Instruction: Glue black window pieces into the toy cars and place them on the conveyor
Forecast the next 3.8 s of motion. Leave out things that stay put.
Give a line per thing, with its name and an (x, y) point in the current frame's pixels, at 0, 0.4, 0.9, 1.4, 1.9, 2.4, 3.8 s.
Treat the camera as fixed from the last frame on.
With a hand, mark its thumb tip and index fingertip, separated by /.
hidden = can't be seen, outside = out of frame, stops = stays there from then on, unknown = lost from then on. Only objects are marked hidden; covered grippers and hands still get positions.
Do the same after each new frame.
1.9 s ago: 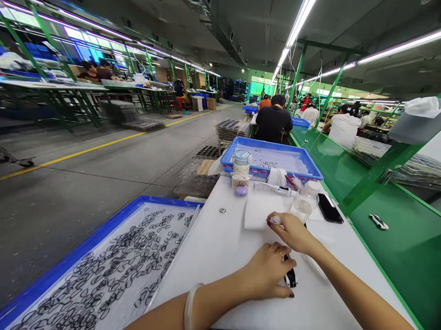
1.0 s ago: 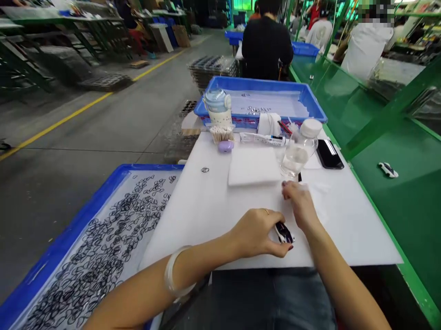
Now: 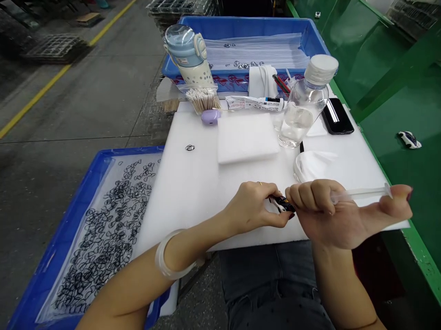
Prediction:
black and white toy car: (409, 139) (409, 139) (409, 139) (409, 139) (409, 139) (424, 163) (346, 179)
clear glue syringe: (351, 193) (349, 196) (351, 197) (394, 204) (261, 122) stops
white wiping cloth: (314, 166) (314, 166) (314, 166) (314, 166) (314, 166) (314, 166) (299, 257)
left hand: (288, 213)/(280, 205) (289, 214)/(282, 206) (287, 216)/(282, 205) (288, 219)/(284, 204) (273, 222)/(288, 197) (283, 222)/(286, 191) (296, 241)/(282, 237)

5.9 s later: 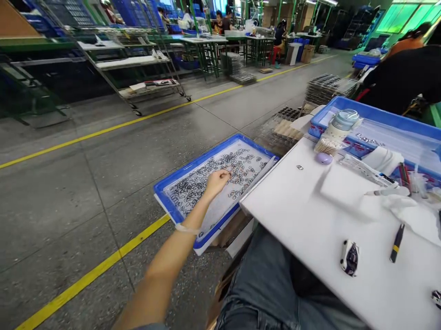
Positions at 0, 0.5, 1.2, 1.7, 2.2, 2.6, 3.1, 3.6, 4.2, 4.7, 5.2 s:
white wiping cloth: (418, 220) (418, 220) outside outside (434, 303) (362, 262) (387, 281) (360, 278) stops
small black window piece: hidden hidden hidden hidden (371, 261) (358, 261) (366, 268) (356, 265) (353, 263) (350, 262) (350, 262)
left hand: (233, 173)/(233, 177) (232, 194)/(227, 198) (266, 179)/(260, 176) (307, 222)/(309, 228) (379, 264)/(363, 256) (369, 262)/(354, 256) (373, 275)/(363, 264) (352, 270)/(360, 263) (348, 264)/(357, 260) (345, 260)/(350, 260) (346, 263)/(350, 261)

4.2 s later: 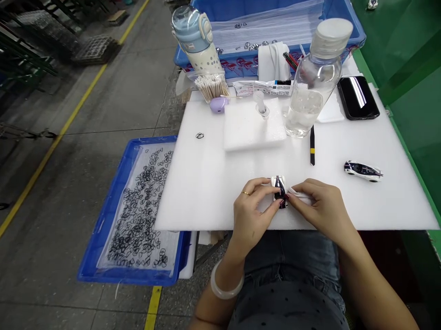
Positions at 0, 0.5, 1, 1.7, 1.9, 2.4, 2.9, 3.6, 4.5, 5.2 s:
white wiping cloth: (298, 193) (298, 194) (298, 193) (298, 193) (298, 192) (297, 192) (311, 190) (317, 196) (320, 198) (326, 188)
left hand: (278, 198)/(281, 190) (275, 197)/(276, 195) (276, 199)/(275, 197) (275, 197)/(277, 198) (275, 197)/(276, 198) (276, 201)/(273, 193) (289, 207)/(283, 178) (264, 194)/(280, 180) (266, 195)/(280, 182) (266, 194)/(278, 184)
right hand: (289, 193)/(289, 195) (290, 192)/(288, 195) (290, 191)/(288, 195) (287, 191)/(289, 195) (287, 193)/(290, 196) (285, 194)/(291, 196) (304, 196)/(299, 194) (280, 215)/(274, 211) (283, 212)/(277, 208) (295, 190)/(289, 188)

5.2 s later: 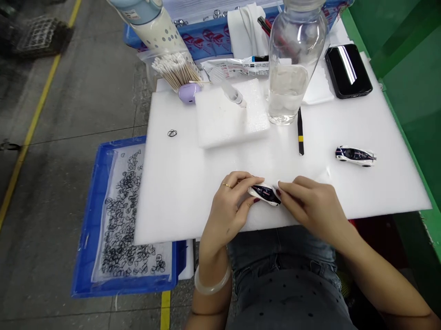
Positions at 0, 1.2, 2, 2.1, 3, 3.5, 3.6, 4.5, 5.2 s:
black and white toy car: (265, 194) outside stops
black and white toy car: (356, 156) (355, 155) (263, 206) (265, 205) (263, 189) (262, 190) (263, 190) (264, 189) (256, 184)
clear glue syringe: (231, 92) (231, 92) (235, 106) (234, 114) (319, 193) (309, 198) (308, 198) (303, 202) (222, 99)
white wiping cloth: (318, 178) (299, 166) (299, 166) (299, 166) (299, 166) (299, 166) (299, 166) (299, 166) (303, 157)
left hand: (254, 192)/(265, 180) (257, 204)/(258, 210) (266, 222)/(267, 193) (269, 222)/(271, 194) (268, 197)/(264, 188) (268, 197)/(264, 189) (268, 196)/(265, 189) (270, 194)/(264, 188) (259, 195)/(258, 176)
right hand: (284, 186)/(278, 183) (366, 160)/(385, 126) (237, 119)/(236, 104) (231, 114)/(234, 115) unknown

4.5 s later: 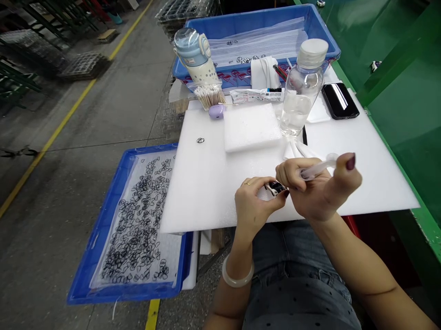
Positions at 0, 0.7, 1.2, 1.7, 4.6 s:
black and white toy car: (276, 188) (269, 183) (267, 180) stops
clear glue syringe: (316, 169) (254, 115) stops
white wiping cloth: (298, 150) (307, 162) (308, 183) (310, 197) hidden
left hand: (282, 190)/(278, 184) (272, 191)/(273, 174) (292, 169)/(294, 169) (306, 175)/(295, 192) (205, 179)/(216, 175)
right hand: (363, 137)/(315, 194) (311, 137)/(313, 145) (325, 156)/(326, 172) (336, 192)/(328, 192) unknown

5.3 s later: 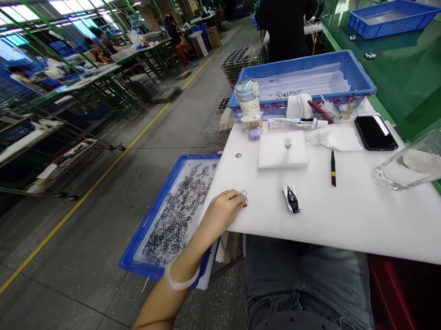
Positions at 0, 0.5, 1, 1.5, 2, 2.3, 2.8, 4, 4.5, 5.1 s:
white wiping cloth: hidden (313, 207) (282, 211) (287, 216) (301, 214) (308, 204) (326, 201) (309, 198) (315, 193) (335, 173)
small black window piece: hidden (281, 209) (271, 211) (278, 213) (285, 213) (284, 212) (287, 208) (290, 200) hidden hidden
left hand: (244, 203)/(249, 202) (281, 205)/(282, 204) (276, 211)/(275, 206) (280, 213)/(279, 209) (288, 216)/(289, 211) (283, 214)/(284, 210) (288, 211)/(287, 205) (290, 205)/(292, 196) (295, 213)/(296, 186) (301, 223)/(291, 182)

